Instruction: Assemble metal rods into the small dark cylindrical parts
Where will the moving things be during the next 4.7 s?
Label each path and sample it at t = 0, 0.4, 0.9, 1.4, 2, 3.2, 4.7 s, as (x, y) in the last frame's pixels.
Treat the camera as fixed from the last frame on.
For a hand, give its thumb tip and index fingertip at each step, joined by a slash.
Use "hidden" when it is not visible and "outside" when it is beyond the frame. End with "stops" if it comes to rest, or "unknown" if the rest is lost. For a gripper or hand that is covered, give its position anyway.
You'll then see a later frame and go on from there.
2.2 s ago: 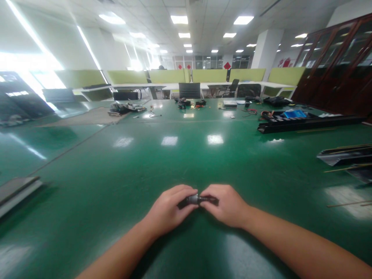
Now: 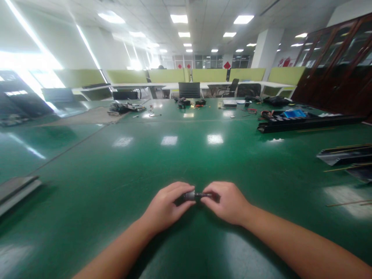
dark cylindrical part with metal rod: (191, 195) (190, 195) (189, 193) (187, 192) (181, 183) (45, 221) hidden
left hand: (192, 202)/(195, 190) (191, 201)/(195, 190) (190, 200)/(193, 189) (189, 198)/(192, 188) (184, 190)/(182, 180) unknown
right hand: (204, 199)/(204, 199) (204, 199)/(206, 198) (205, 197)/(206, 198) (206, 196)/(206, 196) (208, 194)/(209, 194) (199, 201)/(198, 201) (201, 221)/(194, 211)

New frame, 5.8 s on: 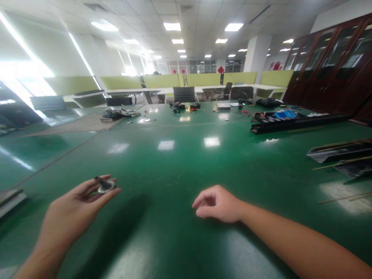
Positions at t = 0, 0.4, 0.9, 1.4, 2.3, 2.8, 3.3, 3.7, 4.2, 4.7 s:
dark cylindrical part with metal rod: hidden (188, 194) (189, 202) stops
right hand: (196, 216)/(193, 209) (209, 197)/(201, 184) (205, 207)/(199, 199) (202, 209)/(197, 204) (201, 210)/(198, 207) (201, 210)/(200, 208) (200, 210)/(201, 208) (200, 210)/(202, 208) stops

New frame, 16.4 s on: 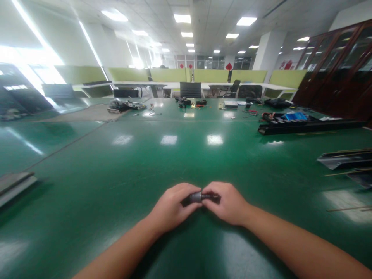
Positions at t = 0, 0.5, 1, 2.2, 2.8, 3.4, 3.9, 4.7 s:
dark cylindrical part with metal rod: (196, 197) (196, 197) (196, 197) (195, 195) (194, 194) (192, 192) (191, 191) (190, 190)
left hand: (200, 204)/(202, 194) (200, 204)/(202, 193) (199, 203)/(201, 193) (197, 201)/(199, 191) (196, 199)/(198, 189) (194, 198)/(196, 188) (192, 197)/(195, 187) (190, 195)/(193, 185)
right hand: (205, 202)/(202, 198) (205, 202)/(203, 199) (205, 202)/(204, 200) (205, 200)/(206, 198) (207, 198)/(207, 197) (208, 196)/(209, 196) stops

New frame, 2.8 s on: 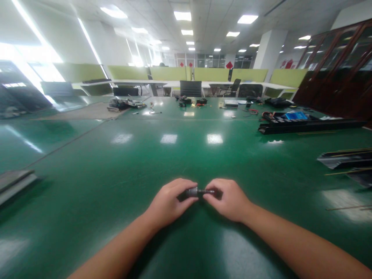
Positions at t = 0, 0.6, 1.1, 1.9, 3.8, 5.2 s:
dark cylindrical part with metal rod: (194, 192) (192, 191) (191, 189) (190, 188) (33, 216) hidden
left hand: (195, 198)/(198, 188) (194, 196)/(196, 186) (192, 195)/(194, 185) (190, 194)/(193, 184) (170, 208)/(175, 190) unknown
right hand: (206, 197)/(207, 196) (207, 194)/(208, 195) (208, 193)/(209, 194) (208, 193)/(209, 192) (203, 216)/(198, 206) (208, 215)/(209, 213)

